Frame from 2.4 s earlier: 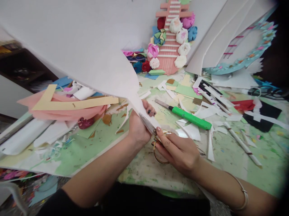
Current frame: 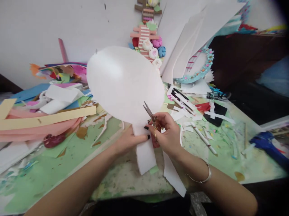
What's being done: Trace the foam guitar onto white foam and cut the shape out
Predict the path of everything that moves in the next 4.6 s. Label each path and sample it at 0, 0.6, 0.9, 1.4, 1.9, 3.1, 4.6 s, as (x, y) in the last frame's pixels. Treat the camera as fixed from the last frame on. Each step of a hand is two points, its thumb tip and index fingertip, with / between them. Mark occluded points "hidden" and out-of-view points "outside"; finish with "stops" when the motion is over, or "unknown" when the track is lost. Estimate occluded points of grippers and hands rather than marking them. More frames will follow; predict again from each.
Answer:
white foam guitar cutout: (126, 89) (129, 88) (134, 92) (132, 86) (117, 78) (78, 66) (67, 77)
gold-handled scissors: (154, 120) (156, 116) (155, 118) (161, 114) (161, 116) (149, 129) (148, 130)
left hand: (149, 136)/(152, 131) (150, 138)/(153, 137) (150, 137)/(154, 140) (148, 135)/(150, 130) (136, 118)/(138, 113) (126, 108)/(131, 104) (117, 102)/(122, 98)
right hand: (149, 125)/(154, 119) (151, 125)/(156, 116) (154, 126)/(155, 118) (162, 122)/(162, 112) (154, 121)/(159, 116) (141, 139)/(148, 130) (148, 137)/(147, 127)

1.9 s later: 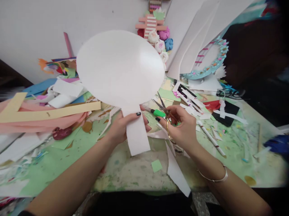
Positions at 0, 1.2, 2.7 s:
white foam guitar cutout: (122, 73) (82, 58) (71, 71)
gold-handled scissors: (167, 114) (154, 127) (153, 128)
left hand: (140, 114)/(143, 109) (131, 104)/(136, 100) (121, 97)/(126, 94)
right hand: (160, 118)/(165, 113) (145, 136)/(153, 127) (153, 135)/(152, 124)

